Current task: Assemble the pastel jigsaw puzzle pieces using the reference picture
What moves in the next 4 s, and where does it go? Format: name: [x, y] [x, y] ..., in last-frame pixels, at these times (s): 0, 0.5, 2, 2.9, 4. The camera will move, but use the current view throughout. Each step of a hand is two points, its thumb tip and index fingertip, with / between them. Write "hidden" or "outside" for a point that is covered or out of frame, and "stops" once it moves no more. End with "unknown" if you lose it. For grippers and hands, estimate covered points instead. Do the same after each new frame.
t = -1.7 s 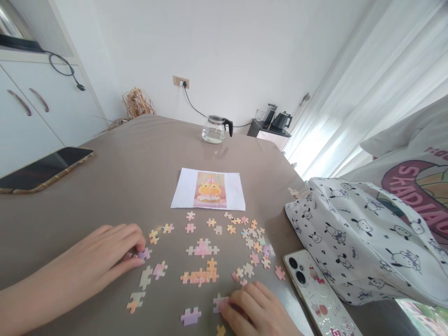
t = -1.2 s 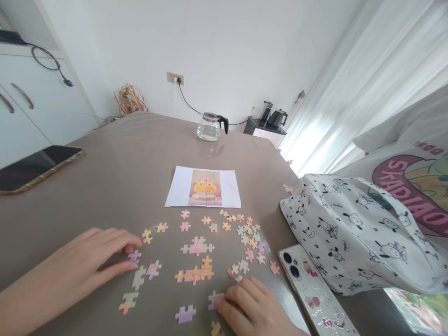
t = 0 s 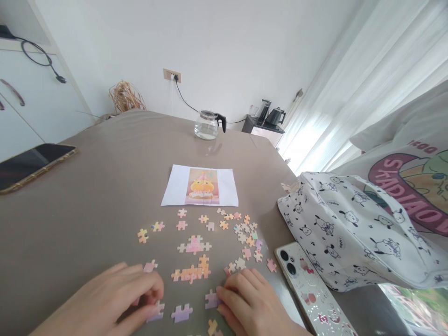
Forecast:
purple edge puzzle piece: [181, 314] [183, 313] [195, 307] [194, 307] [200, 305]
left hand: [155, 301]/[147, 312] [171, 316]/[174, 320] [185, 305]/[185, 311] [189, 310]/[184, 312] [191, 301]/[195, 310]
right hand: [224, 297]/[217, 296] [217, 301]/[215, 298] [216, 301]/[211, 299] [207, 306]/[209, 301] [214, 306]/[212, 304]

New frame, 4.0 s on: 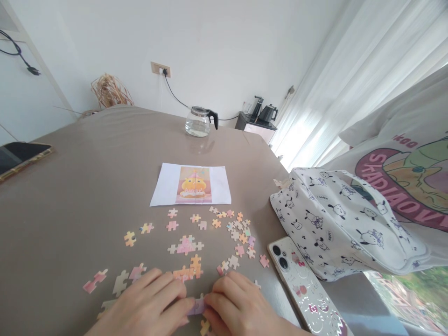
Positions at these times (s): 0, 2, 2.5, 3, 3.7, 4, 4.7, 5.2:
purple puzzle piece with pink patch: hidden hidden [144, 319] [152, 317] [165, 314] stops
purple edge puzzle piece: [192, 307] hidden [188, 306] [187, 305] [184, 307] stops
left hand: [182, 304]/[187, 312] [171, 332]/[202, 314] unknown
right hand: [206, 306]/[205, 304] [210, 327]/[204, 310] [204, 325]/[200, 304] [200, 309]/[197, 302] [198, 306]/[192, 306] [191, 309]/[191, 304] [190, 306]/[189, 305] [187, 311]/[188, 306]

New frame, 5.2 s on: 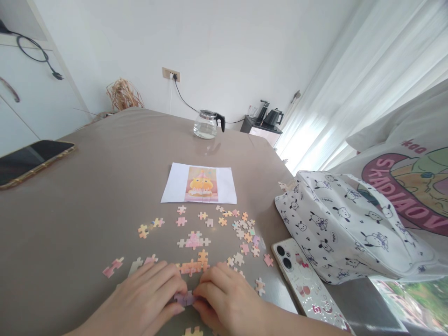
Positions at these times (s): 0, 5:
purple edge puzzle piece: [190, 299] [200, 294]
right hand: [194, 302]/[195, 297] [259, 241]/[257, 243]

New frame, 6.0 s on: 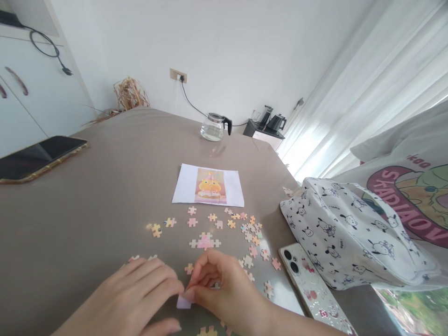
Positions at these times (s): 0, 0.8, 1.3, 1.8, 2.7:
left hand: [179, 315]/[174, 298] [173, 302]/[169, 300] stops
right hand: [177, 301]/[193, 282] [200, 307]/[197, 303] [197, 306]/[198, 302] [197, 304]/[200, 307] [201, 308]/[195, 290]

